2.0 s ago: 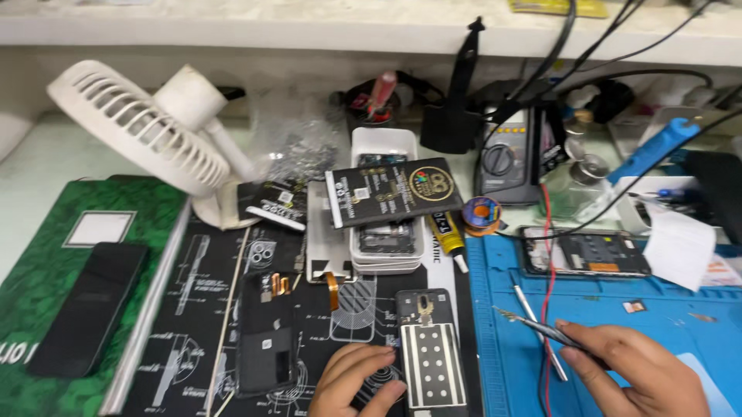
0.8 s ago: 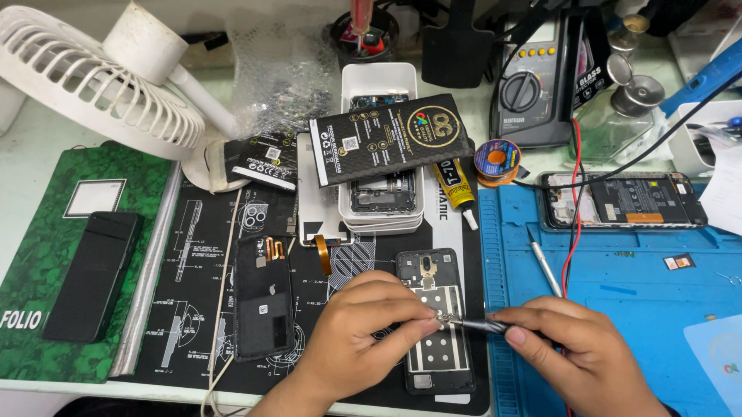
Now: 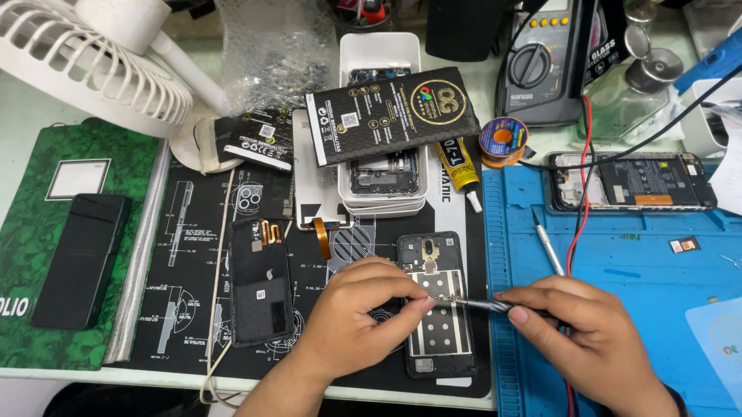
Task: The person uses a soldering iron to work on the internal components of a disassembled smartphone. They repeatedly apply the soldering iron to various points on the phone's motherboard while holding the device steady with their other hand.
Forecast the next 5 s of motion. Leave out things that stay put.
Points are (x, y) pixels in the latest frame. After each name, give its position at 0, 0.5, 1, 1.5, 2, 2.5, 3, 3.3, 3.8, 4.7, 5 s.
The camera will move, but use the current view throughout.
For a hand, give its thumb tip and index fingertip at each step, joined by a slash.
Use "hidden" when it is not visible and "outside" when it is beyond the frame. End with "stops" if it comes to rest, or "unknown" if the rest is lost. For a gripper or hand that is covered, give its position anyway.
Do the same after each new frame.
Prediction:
grey precision screwdriver: (501, 307) (500, 310) (499, 310) (499, 307) (497, 303) (498, 302) (499, 308) (500, 305) (532, 260) (443, 234) (432, 236)
left hand: (427, 307)/(423, 298) (430, 313)/(426, 305) (430, 314)/(426, 306) (426, 311)/(422, 303) (423, 304)/(420, 298) (425, 303)/(422, 297) (425, 308)/(425, 299) (434, 314)/(430, 296) (462, 331)/(435, 262) stops
right hand: (516, 317)/(506, 296) (516, 322)/(508, 300) (512, 320)/(502, 297) (513, 317)/(504, 295) (513, 307)/(506, 298) (513, 308)/(504, 297) (514, 310)/(504, 304) (510, 319)/(503, 304) (562, 277)/(557, 250) (454, 236)/(466, 227) (450, 230)/(458, 221)

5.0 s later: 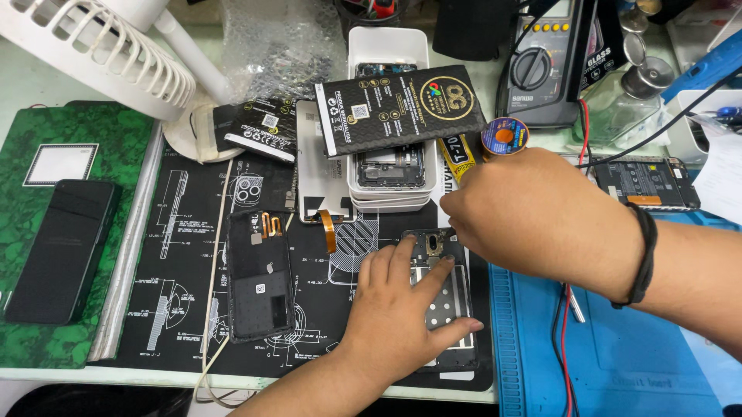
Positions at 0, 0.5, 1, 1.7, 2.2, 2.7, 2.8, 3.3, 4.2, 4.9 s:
grey precision screwdriver: (451, 233) hidden hidden hidden (513, 269) (518, 284) (519, 282) (519, 273) (498, 276) (479, 234)
left hand: (476, 328)/(448, 261) (474, 325)/(444, 259) (472, 327)/(447, 261) (468, 335)/(445, 267) (444, 289)/(437, 275) (447, 300)/(439, 291) (446, 300)/(438, 291) (439, 296)/(436, 287) (423, 293)/(425, 281) (439, 313)/(394, 221)
right hand: (470, 227)/(477, 218) (449, 232)/(453, 208) (460, 226)/(473, 211) (458, 250)/(456, 228) (522, 281)/(523, 263) (530, 295)/(527, 285) (534, 294)/(530, 284) (534, 278)/(539, 272) (513, 285)/(510, 272) (480, 255)/(482, 230)

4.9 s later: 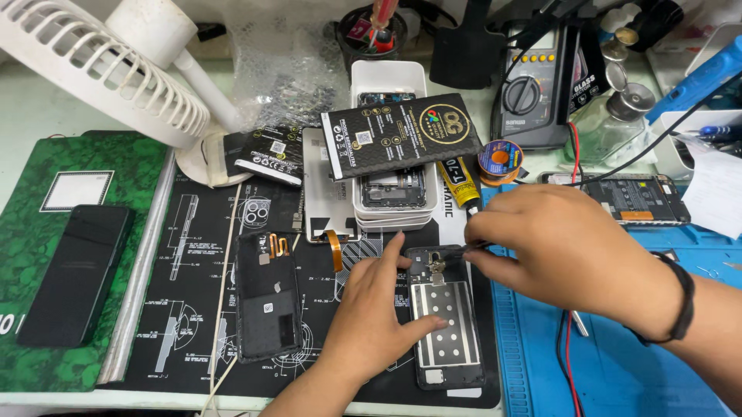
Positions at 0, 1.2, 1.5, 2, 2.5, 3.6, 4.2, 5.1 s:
grey precision screwdriver: (475, 246) hidden hidden hidden hidden (490, 280) (485, 284) (481, 289)
left hand: (441, 325)/(395, 236) (443, 330)/(396, 239) (444, 327)/(396, 241) (443, 327)/(400, 243) (443, 326)/(404, 242) (434, 295)/(430, 279) (425, 298)/(423, 290) (425, 301)/(424, 291)
right hand: (478, 265)/(478, 241) (444, 252)/(429, 230) (438, 255)/(423, 235) (449, 246)/(444, 236) (445, 245)/(436, 236) (497, 290)/(497, 275) (497, 288)/(494, 282) (491, 282)/(489, 294)

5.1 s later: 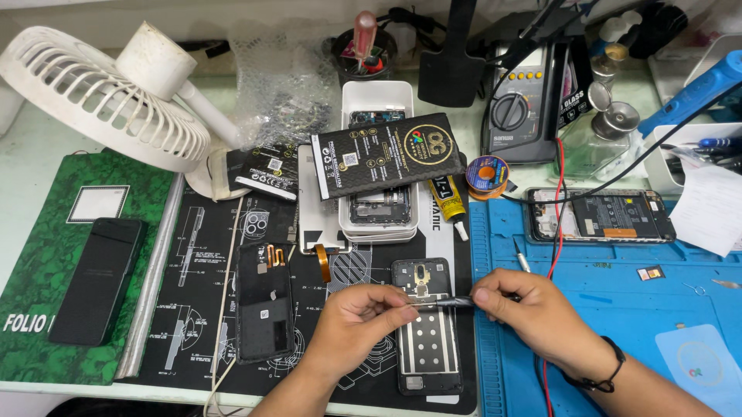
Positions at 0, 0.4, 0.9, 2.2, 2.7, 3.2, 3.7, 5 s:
grey precision screwdriver: (466, 301) (482, 283) (448, 280) hidden hidden hidden hidden (477, 297)
left hand: (407, 313)/(407, 302) (424, 330)/(376, 241) (424, 327)/(379, 239) (425, 327)/(394, 253) (425, 325)/(400, 258) (424, 327)/(406, 270) (424, 326)/(405, 272) (417, 317)/(412, 308)
right hand: (475, 295)/(474, 306) (492, 293)/(491, 279) (461, 293)/(457, 276) (432, 288)/(419, 269) (447, 283)/(429, 273) (440, 286)/(443, 271) (441, 287)/(440, 272) (488, 301)/(490, 296)

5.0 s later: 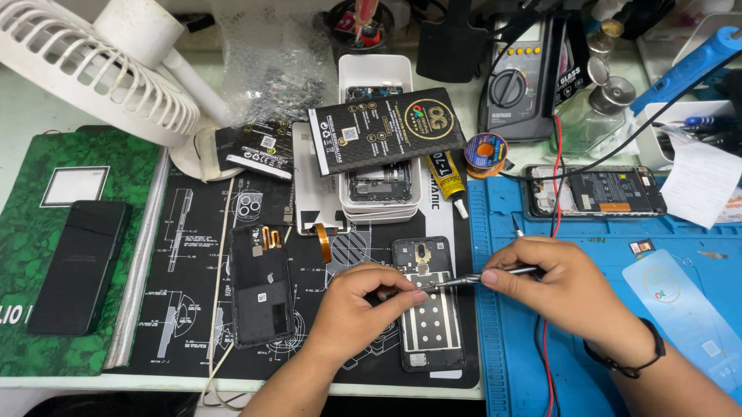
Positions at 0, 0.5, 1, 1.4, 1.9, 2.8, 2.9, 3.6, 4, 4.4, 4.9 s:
grey precision screwdriver: (479, 278) (478, 279) (506, 265) (475, 259) hidden hidden hidden hidden (473, 269) (474, 287) (464, 265)
left hand: (420, 300)/(414, 290) (418, 301)/(416, 295) (429, 308)/(394, 235) (426, 309)/(389, 231) (424, 301)/(392, 234) (424, 302)/(393, 236) (425, 302)/(394, 236) (423, 302)/(392, 238) (424, 297)/(416, 270) (419, 302)/(420, 287) (399, 280)/(402, 274)
right hand: (490, 281)/(491, 276) (488, 283)/(488, 275) (514, 275)/(520, 260) (482, 271)/(487, 251) (459, 262)/(454, 246) (460, 253)/(474, 240) (458, 260)/(454, 241) (457, 271)/(465, 248) (472, 280)/(495, 254) (481, 299)/(494, 279) (473, 267)/(478, 262)

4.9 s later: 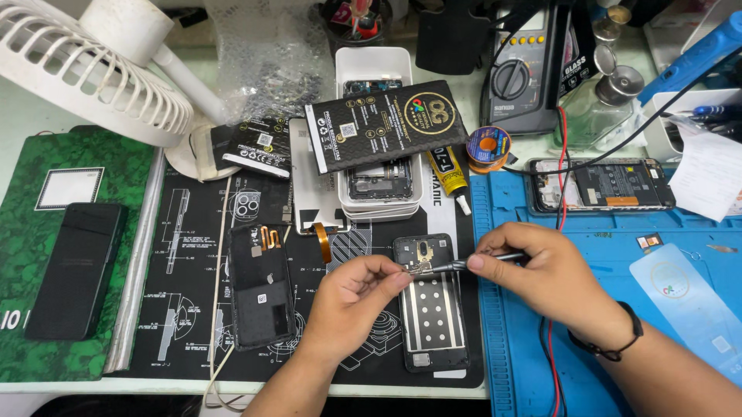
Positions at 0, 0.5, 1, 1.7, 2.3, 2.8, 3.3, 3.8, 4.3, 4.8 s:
left hand: (400, 280)/(403, 274) (415, 294)/(382, 227) (425, 310)/(362, 213) (426, 311)/(370, 216) (427, 311)/(374, 217) (428, 311)/(375, 219) (425, 310)/(373, 221) (422, 310)/(377, 218) (422, 315)/(382, 224) (423, 312)/(378, 226)
right hand: (475, 266)/(480, 261) (466, 265)/(470, 258) (433, 255)/(435, 243) (394, 251)/(387, 238) (421, 251)/(410, 235) (418, 249)/(405, 236) (401, 244)/(388, 233) (400, 250)/(412, 231) (392, 255)/(398, 245) (406, 253)/(412, 237)

